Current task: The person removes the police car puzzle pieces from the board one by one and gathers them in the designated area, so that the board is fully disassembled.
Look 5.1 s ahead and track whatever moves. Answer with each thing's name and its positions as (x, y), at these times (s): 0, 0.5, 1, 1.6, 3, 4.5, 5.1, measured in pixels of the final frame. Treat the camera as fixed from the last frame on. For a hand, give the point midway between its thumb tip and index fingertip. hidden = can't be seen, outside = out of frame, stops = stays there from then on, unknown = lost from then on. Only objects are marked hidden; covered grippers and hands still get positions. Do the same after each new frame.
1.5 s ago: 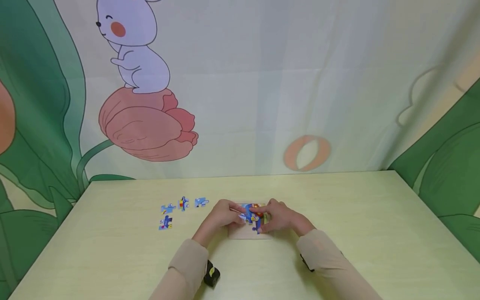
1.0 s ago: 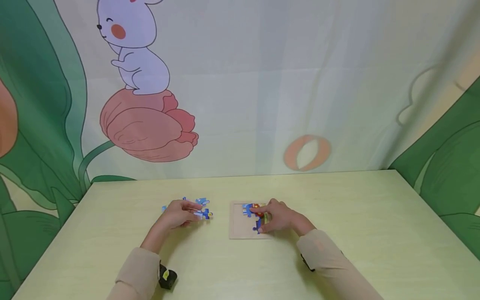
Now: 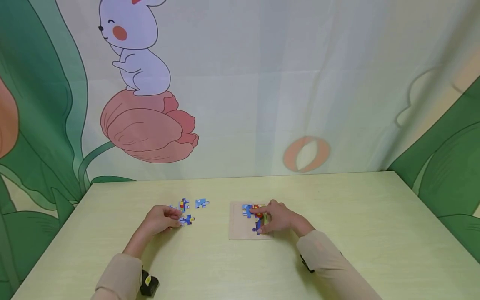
light and dark blue edge puzzle piece: (248, 211) (248, 211) (248, 211) (250, 211) (251, 212) (204, 213) (203, 214)
left hand: (186, 213) (187, 212) (217, 206) (248, 204) (250, 208) (207, 206) (207, 207)

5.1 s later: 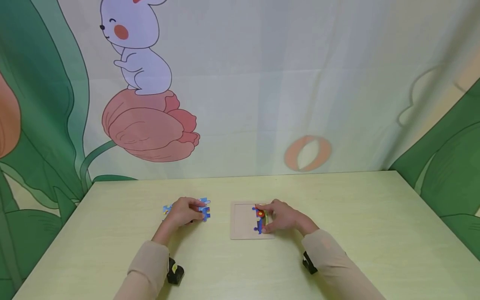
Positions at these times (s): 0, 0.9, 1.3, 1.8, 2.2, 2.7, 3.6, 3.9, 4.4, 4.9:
navy and yellow corner puzzle piece: (260, 228) (260, 228) (260, 228) (260, 228) (260, 228) (262, 227) (261, 228) (260, 226) (255, 227) (203, 233)
left hand: (208, 206) (208, 207) (219, 210) (250, 217) (257, 222) (258, 223) (260, 222) (259, 219) (253, 222) (205, 225)

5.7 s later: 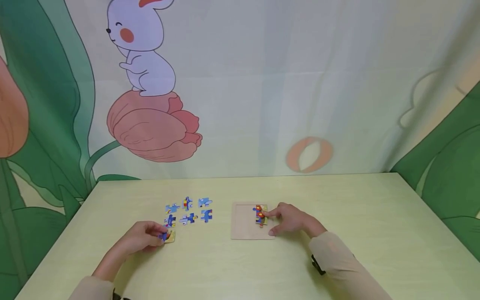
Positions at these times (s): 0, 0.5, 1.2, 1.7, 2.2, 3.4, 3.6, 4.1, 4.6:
red, blue and green edge puzzle piece: (261, 217) (261, 217) (261, 217) (261, 217) (263, 217) (241, 217) (224, 216) (192, 227) (189, 232)
left hand: (172, 230) (173, 228) (238, 211) (259, 211) (260, 211) (239, 208) (225, 210) (196, 223) (193, 227)

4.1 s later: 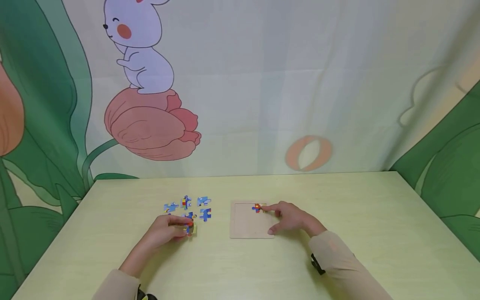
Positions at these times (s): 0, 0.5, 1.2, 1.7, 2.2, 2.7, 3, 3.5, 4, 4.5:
left hand: (194, 222) (191, 226) (191, 226) (199, 217) (238, 202) (255, 202) (258, 204) (258, 207) stops

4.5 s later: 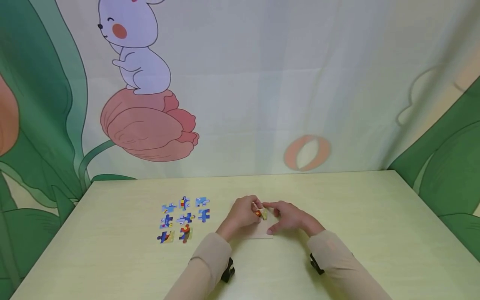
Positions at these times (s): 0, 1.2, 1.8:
red, blue and yellow corner puzzle piece: (260, 213) (204, 227) (204, 229)
left hand: (258, 209) (210, 222) (209, 224)

